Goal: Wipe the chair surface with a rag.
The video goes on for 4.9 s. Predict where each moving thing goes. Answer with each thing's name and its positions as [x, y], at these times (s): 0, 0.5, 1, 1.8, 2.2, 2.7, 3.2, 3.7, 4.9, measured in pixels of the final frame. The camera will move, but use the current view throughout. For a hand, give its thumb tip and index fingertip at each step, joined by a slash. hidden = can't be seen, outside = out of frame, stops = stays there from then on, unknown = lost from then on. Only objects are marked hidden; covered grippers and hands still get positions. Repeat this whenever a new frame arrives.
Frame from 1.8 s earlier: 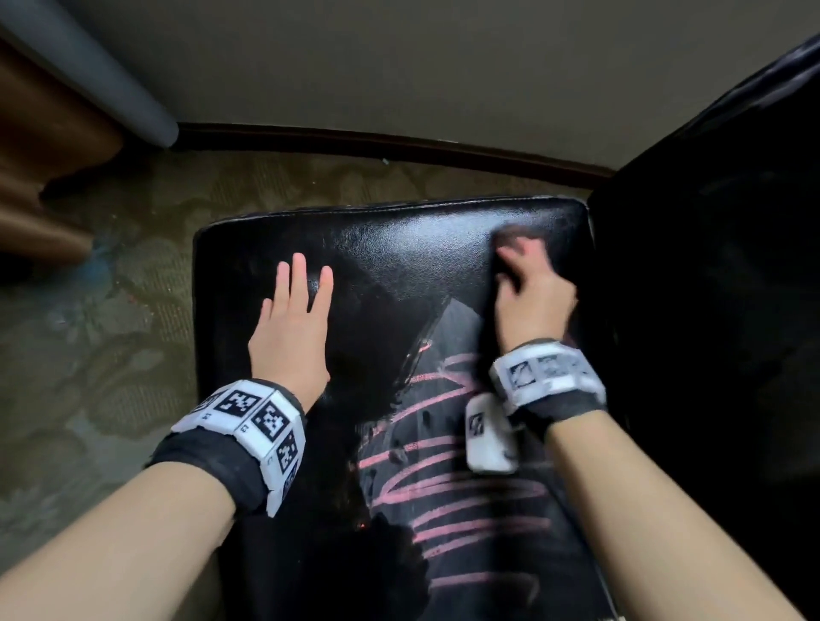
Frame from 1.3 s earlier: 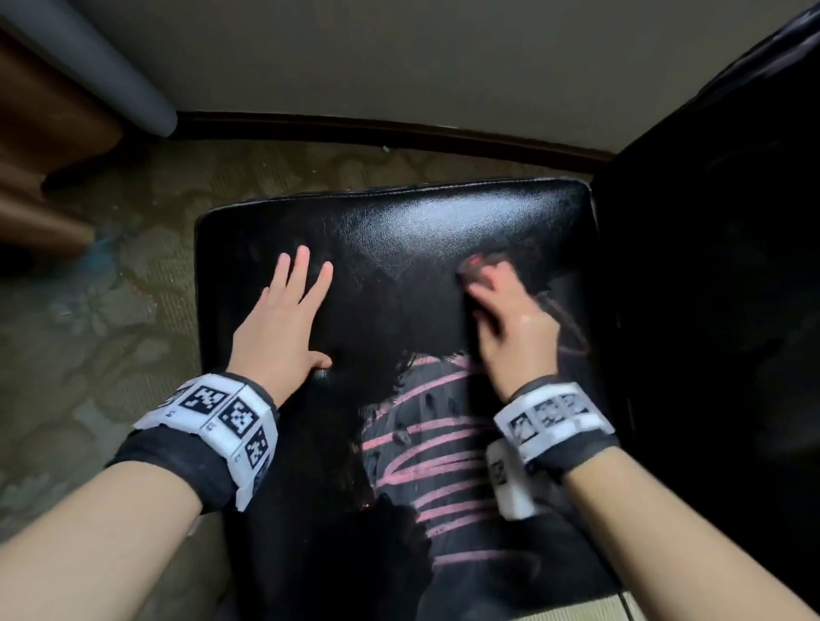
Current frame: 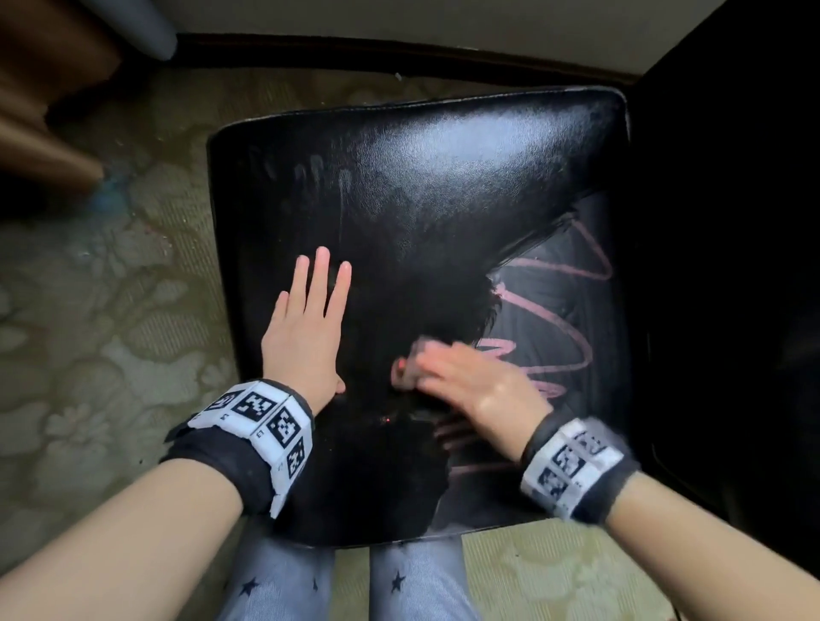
small reddish-brown rag: [415, 366] [419, 412] [423, 428] [516, 335] [436, 455] [423, 458] [410, 460] [383, 400] [486, 472]
left hand: [345, 386]/[342, 260] [343, 388]/[340, 261] [344, 387]/[341, 260] [344, 389]/[344, 261] [395, 436]/[396, 349] [386, 450]/[394, 351] [354, 458]/[364, 356] [331, 469]/[329, 362] [413, 468]/[453, 375]
right hand: [436, 369]/[419, 377] [431, 431]/[411, 429] [419, 445]/[414, 440] [526, 370]/[511, 348] [460, 462]/[437, 455] unknown

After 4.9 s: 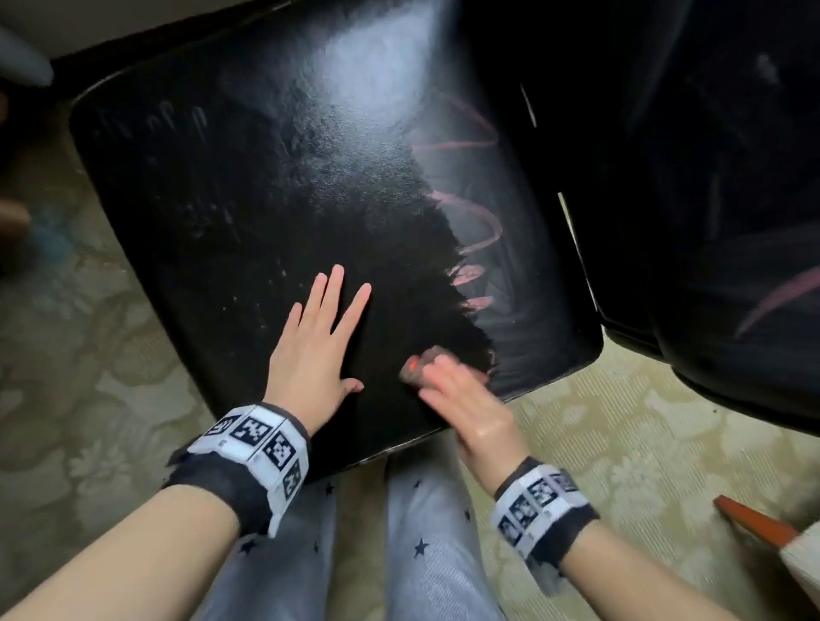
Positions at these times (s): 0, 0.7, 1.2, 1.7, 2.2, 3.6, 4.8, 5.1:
small reddish-brown rag: [429, 368] [487, 340] [430, 402] [512, 286] [528, 241] [491, 165] [454, 62] [479, 40]
left hand: [360, 384]/[364, 281] [362, 377]/[367, 275] [363, 376]/[368, 273] [363, 373]/[367, 274] [364, 374]/[367, 273] [361, 221]/[334, 107] [364, 216]/[342, 105] [315, 202]/[292, 96]
right hand: [448, 387]/[426, 379] [520, 385]/[487, 350] [450, 421]/[434, 390] [521, 333]/[501, 298] [524, 288]/[510, 252] [528, 179]/[518, 111] [458, 113]/[428, 71] [489, 67]/[467, 7]

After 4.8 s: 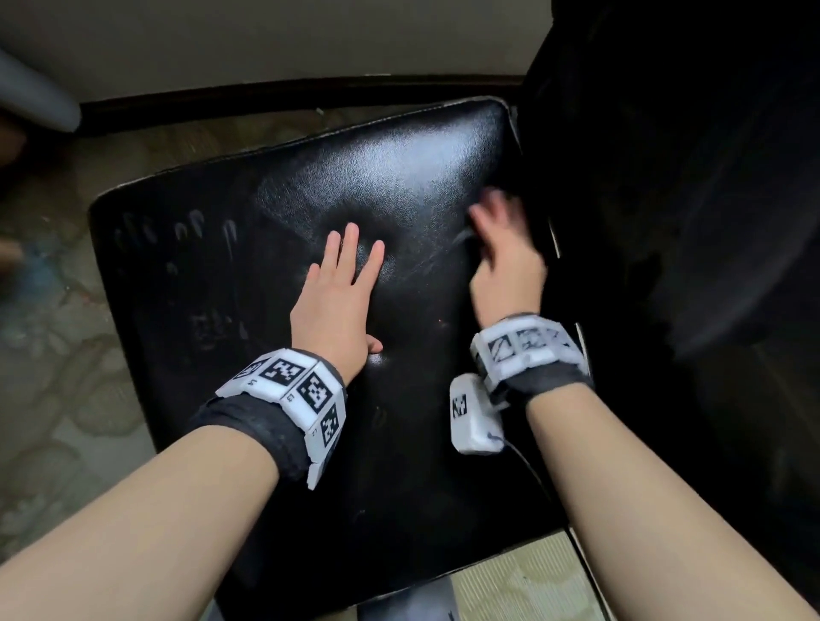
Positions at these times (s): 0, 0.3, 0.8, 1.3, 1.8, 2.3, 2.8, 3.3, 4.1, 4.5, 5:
small reddish-brown rag: [495, 211] [519, 191] [305, 382] [330, 485] [428, 297] [247, 407] [246, 523] [190, 200] [142, 177] [186, 473] [91, 285]
left hand: [384, 340]/[380, 234] [337, 323]/[331, 222] [245, 352]/[206, 246] [243, 424]/[215, 315] [216, 459]/[204, 357] [210, 452]/[171, 355] [185, 454]/[163, 362] [134, 422]/[101, 333] [108, 445]/[68, 360] [73, 464]/[39, 375] [82, 456]/[46, 370]
right hand: [493, 259]/[467, 212] [526, 217]/[511, 161] [322, 397]/[320, 410] [333, 524]/[308, 502] [467, 365]/[425, 312] [287, 428]/[244, 420] [221, 568]/[234, 561] [230, 242]/[189, 230] [190, 219]/[146, 215] [149, 551]/[193, 508] [122, 320]/[99, 321]

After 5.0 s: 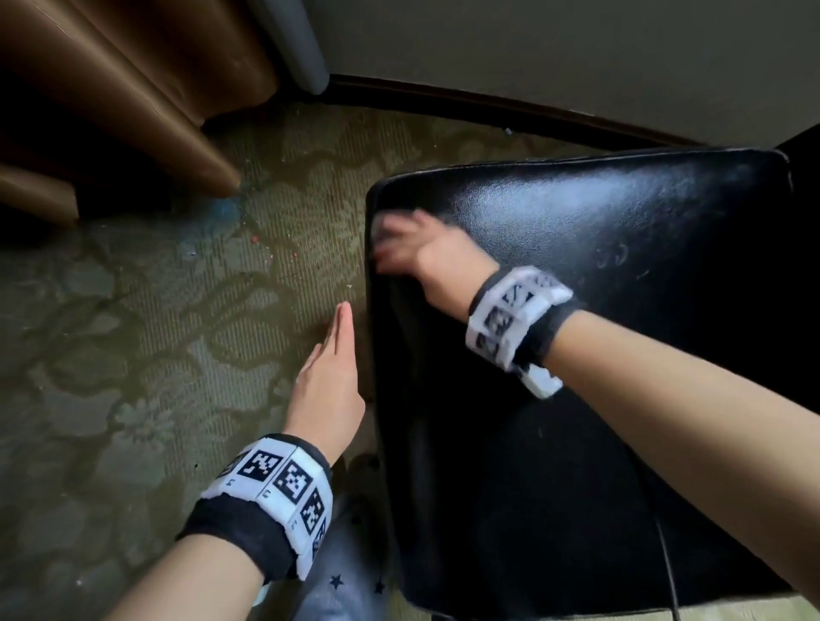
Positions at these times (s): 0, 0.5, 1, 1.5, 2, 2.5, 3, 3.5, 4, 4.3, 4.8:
small reddish-brown rag: [391, 230] [645, 220] [552, 459] [643, 530] [753, 614] hidden hidden hidden hidden hidden hidden
left hand: [337, 377]/[339, 292] [355, 351]/[357, 265] [496, 268]/[517, 133] [466, 302]/[469, 198] [504, 520]/[431, 360] unknown
right hand: [407, 269]/[375, 263] [671, 255]/[652, 197] [549, 502]/[500, 437] unknown

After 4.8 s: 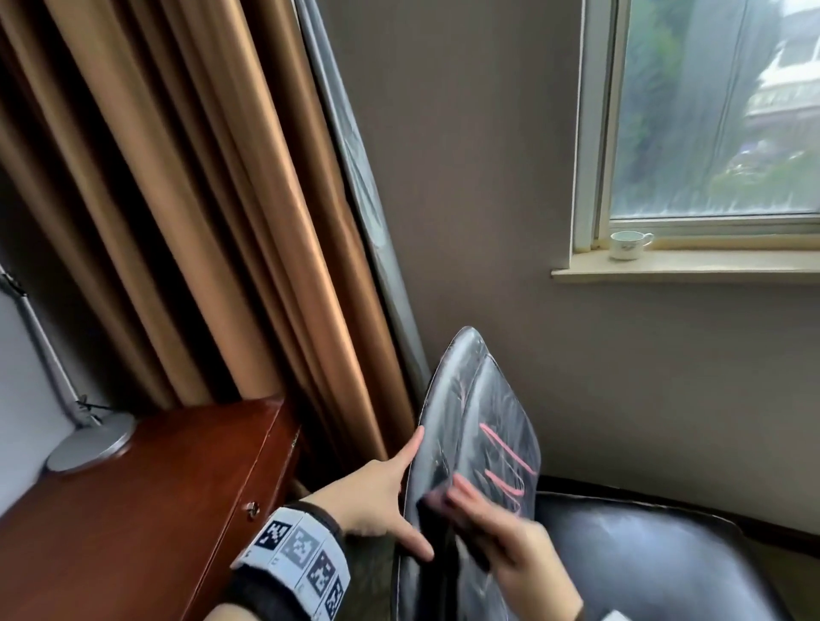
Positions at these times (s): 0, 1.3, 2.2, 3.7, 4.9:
small reddish-brown rag: [448, 505] hidden [480, 326] [473, 570] outside
left hand: [436, 553]/[422, 418] [445, 447]/[437, 350] [449, 421]/[443, 343] outside/[402, 547] outside
right hand: [458, 522]/[431, 487] [443, 443]/[427, 414] [488, 355]/[472, 317] [494, 615]/[456, 586] outside

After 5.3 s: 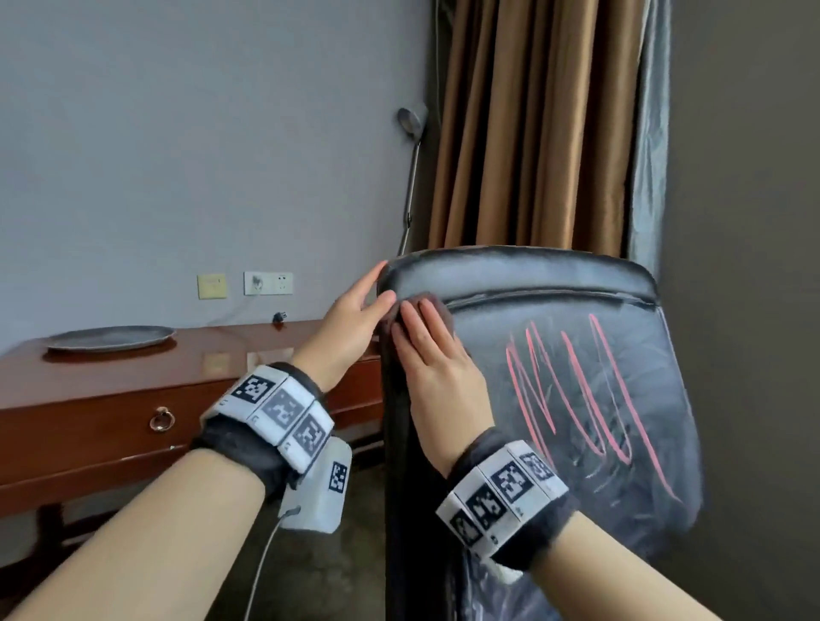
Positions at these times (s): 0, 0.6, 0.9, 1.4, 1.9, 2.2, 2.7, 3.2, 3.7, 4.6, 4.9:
small reddish-brown rag: [420, 315] [472, 367] [465, 454] [508, 613] [519, 378] [538, 338] [503, 376] [519, 442] [528, 444] [531, 537] [502, 594]
left hand: [390, 294]/[387, 261] [408, 342]/[407, 334] [416, 373]/[412, 362] [425, 422]/[396, 379] [491, 403]/[470, 340] [493, 402]/[471, 343] [506, 433]/[468, 343] [494, 450]/[485, 329] [496, 451]/[490, 331] [491, 499]/[491, 413] [494, 497]/[497, 409]
right hand: [410, 355]/[395, 329] [454, 414]/[440, 401] [472, 503]/[444, 474] [555, 608]/[521, 569] [510, 419]/[495, 387] [548, 386]/[518, 345] [518, 422]/[481, 383] [542, 495]/[496, 450] [561, 501]/[510, 455] [550, 616]/[521, 522] outside/[522, 569]

